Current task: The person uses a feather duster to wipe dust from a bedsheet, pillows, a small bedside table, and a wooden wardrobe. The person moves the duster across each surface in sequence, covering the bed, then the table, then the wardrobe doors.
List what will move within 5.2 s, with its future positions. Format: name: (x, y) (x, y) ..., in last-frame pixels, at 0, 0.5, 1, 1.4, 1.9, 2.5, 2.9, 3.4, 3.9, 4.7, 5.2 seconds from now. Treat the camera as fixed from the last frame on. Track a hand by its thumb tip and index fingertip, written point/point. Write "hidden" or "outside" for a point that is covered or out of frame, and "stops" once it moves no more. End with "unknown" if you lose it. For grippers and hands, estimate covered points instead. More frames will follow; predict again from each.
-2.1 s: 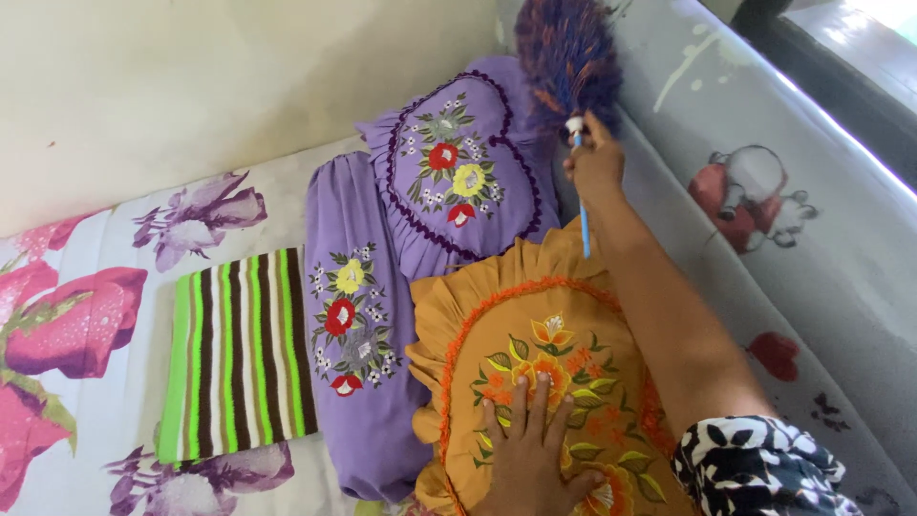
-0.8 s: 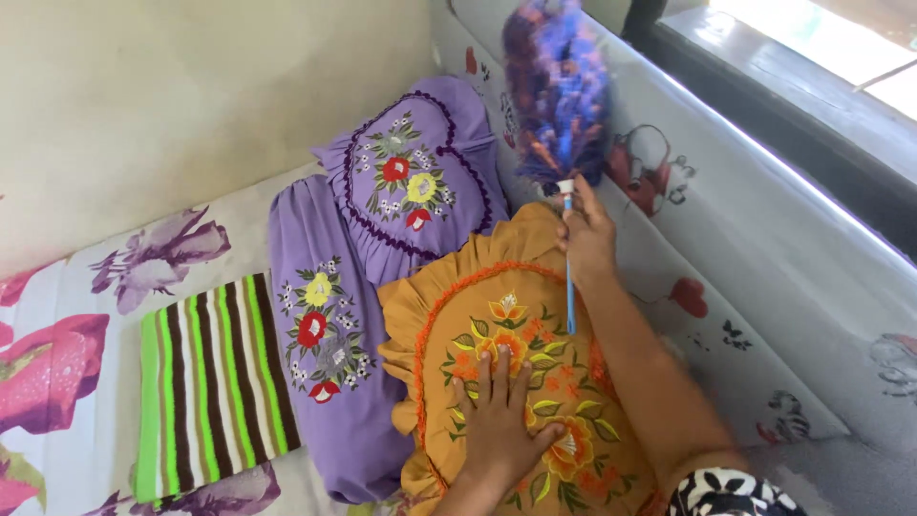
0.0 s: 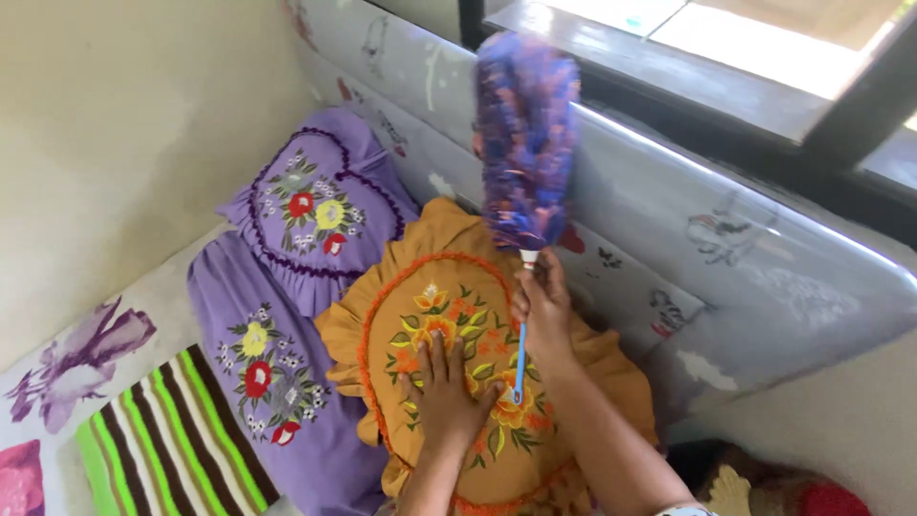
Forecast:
purple feather duster with blue handle: (526, 161) (631, 215) (670, 281) (709, 309) (604, 337) (511, 354) (486, 330) (497, 329) (600, 404) (716, 434) (704, 441)
left hand: (504, 380)/(456, 338) (500, 381)/(459, 339) (549, 426)/(519, 371) (545, 427)/(519, 373) (544, 431)/(519, 376) (492, 412)/(471, 382) (489, 420)/(446, 378) (485, 420)/(448, 375) (487, 422)/(448, 378) (540, 469)/(520, 407) (539, 466)/(518, 404)
right hand: (525, 274)/(539, 249) (585, 342)/(592, 328) (622, 414)/(634, 394) (651, 439)/(655, 436) (641, 438)/(647, 413) (577, 443)/(557, 407) (546, 410)/(525, 381) (560, 420)/(544, 381) outside/(629, 503) outside outside

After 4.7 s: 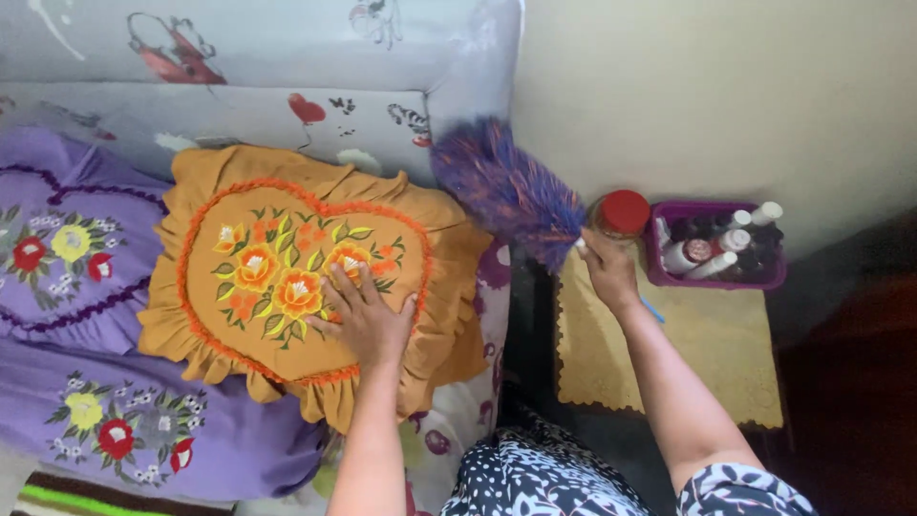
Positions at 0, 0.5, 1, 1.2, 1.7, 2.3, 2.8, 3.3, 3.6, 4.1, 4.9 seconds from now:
purple feather duster with blue handle: (516, 198) (512, 208) (508, 206) (508, 116) (510, 132) (506, 302) (516, 337) (527, 376) (527, 429) (522, 408) (667, 401)
left hand: (411, 302)/(361, 268) (410, 302)/(359, 266) (412, 301)/(363, 268) (414, 298)/(368, 273) (412, 297)/(367, 273) (415, 300)/(370, 271) (413, 299)/(373, 271) (418, 306)/(375, 277) (426, 316)/(377, 280) (423, 329)/(382, 289) (461, 340)/(433, 305)
right hand: (581, 248)/(581, 230) (583, 251)/(576, 232) (579, 239)/(571, 223) (582, 198)/(580, 176) (562, 227)/(563, 230) (555, 329)/(550, 321) (579, 357)/(565, 348) (592, 399)/(581, 389) (601, 441)/(587, 432) (591, 447)/(585, 432) (665, 457)/(656, 445)

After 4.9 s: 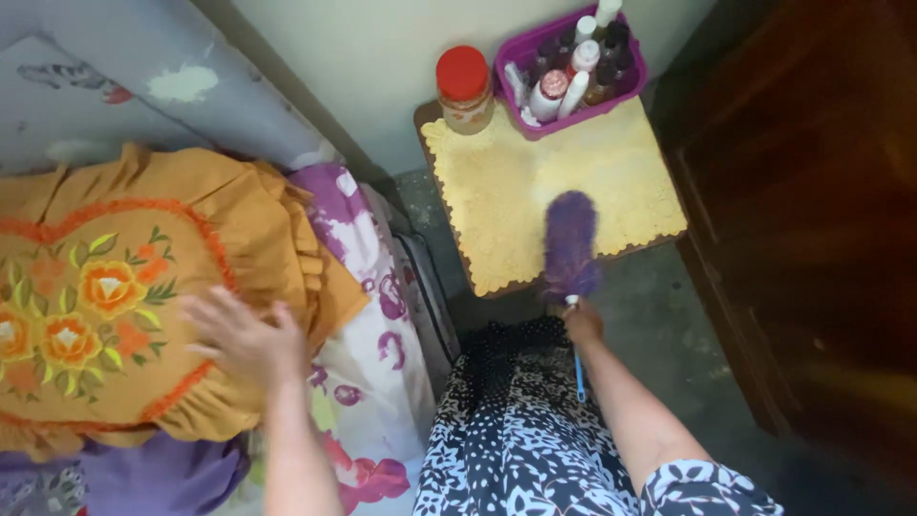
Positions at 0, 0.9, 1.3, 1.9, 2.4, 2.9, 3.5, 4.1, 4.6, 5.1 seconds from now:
purple feather duster with blue handle: (570, 252) (532, 213) (520, 204) (492, 201) (507, 184) (511, 214) (573, 206) (598, 178) (615, 161) (633, 200)
left hand: (285, 302)/(218, 285) (496, 299)/(484, 267) (508, 271)/(493, 239) (509, 247)/(491, 222) (507, 250)/(489, 221) (513, 249)/(491, 224) (542, 245)/(520, 215) (559, 239)/(540, 204) (567, 243)/(545, 206) (567, 243)/(545, 207)
right hand: (580, 304)/(571, 296) (563, 266)/(559, 251) (556, 250)/(556, 244) (542, 224)/(535, 211) (538, 231)/(535, 225) (548, 255)/(545, 239) (589, 256)/(588, 248) (617, 224)/(616, 216) (636, 210)/(636, 197) (642, 257)/(641, 255)

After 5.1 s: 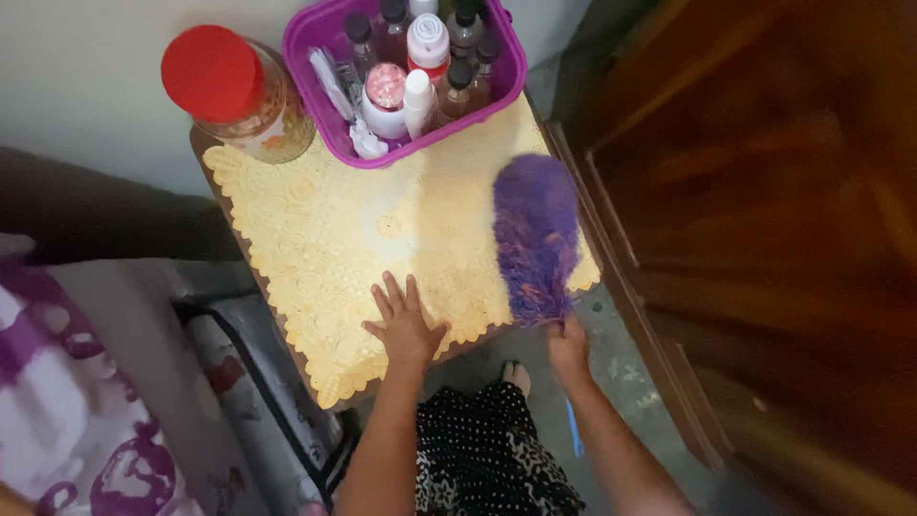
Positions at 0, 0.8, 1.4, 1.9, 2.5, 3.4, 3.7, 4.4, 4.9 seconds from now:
purple feather duster with blue handle: (536, 244) (538, 267) (458, 250) (397, 256) (370, 233) (257, 146) (229, 182) (298, 242) (338, 259)
left hand: (445, 331)/(409, 280) (446, 330)/(410, 281) (415, 335)/(367, 296) (406, 340)/(352, 301) (404, 341)/(352, 301) (401, 342)/(351, 302) (399, 341)/(350, 303) (400, 341)/(354, 306) (364, 359)/(313, 336)
right hand: (553, 323)/(552, 317) (557, 346)/(555, 358) (502, 307)/(500, 297) (455, 306)/(449, 287) (447, 294)/(442, 300) (329, 226)/(320, 228) (315, 244)/(304, 244) (357, 282)/(352, 276) (399, 306)/(394, 299)

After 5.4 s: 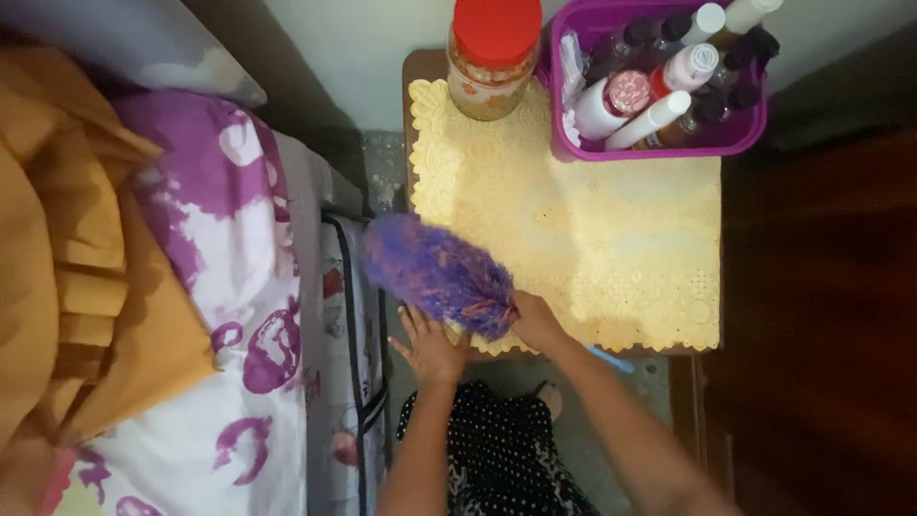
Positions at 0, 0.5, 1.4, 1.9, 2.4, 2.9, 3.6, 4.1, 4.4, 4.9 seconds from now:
purple feather duster with blue handle: (444, 280) (459, 293) (462, 357) (576, 359) (663, 344) (648, 328) (612, 273) (685, 257) (671, 253) (691, 226)
left hand: (468, 335)/(426, 300) (460, 342)/(418, 311) (414, 353)/(398, 323) (512, 339)/(505, 297) (527, 343)/(513, 287) (527, 342)/(516, 289) (527, 341)/(513, 288) (546, 308)/(528, 246) stops
right hand: (508, 311)/(503, 304) (520, 335)/(511, 318) (516, 406)/(514, 400) (583, 427)/(581, 427) (630, 399)/(628, 399) (628, 390)/(622, 393) (614, 342)/(611, 336) (669, 313)/(665, 316) (668, 311)/(665, 310) (676, 288)/(671, 289)

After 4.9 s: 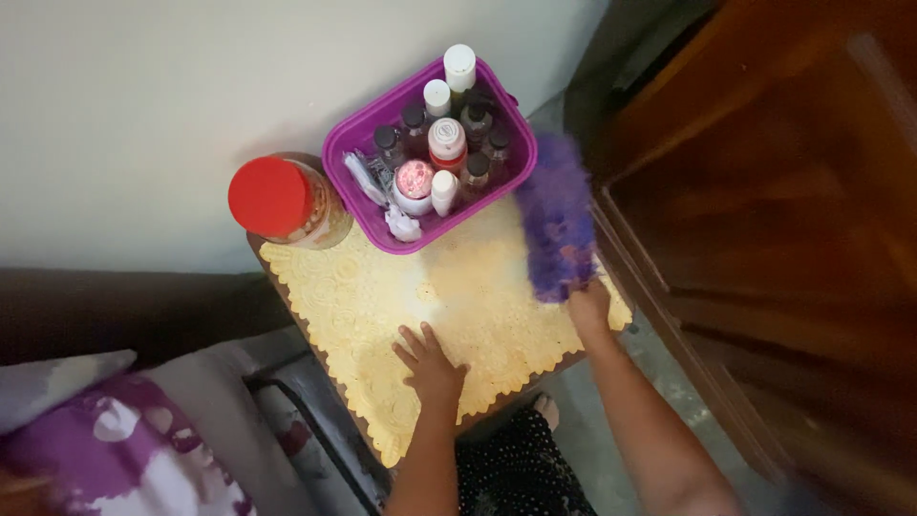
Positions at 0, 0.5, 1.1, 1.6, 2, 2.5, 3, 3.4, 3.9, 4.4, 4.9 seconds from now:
purple feather duster with blue handle: (557, 225) (551, 257) (591, 322) (614, 351) outside outside outside hidden hidden hidden hidden
left hand: (465, 369)/(422, 326) (464, 372)/(422, 330) (466, 372)/(424, 330) (466, 368)/(422, 327) (451, 372)/(412, 335) (473, 426)/(428, 389) (591, 376)/(541, 331) outside/(892, 203) unknown
right hand: (574, 285)/(574, 285) (561, 319)/(562, 315) (581, 383)/(577, 384) (616, 411)/(607, 404) (867, 432)/(876, 413) outside outside unknown

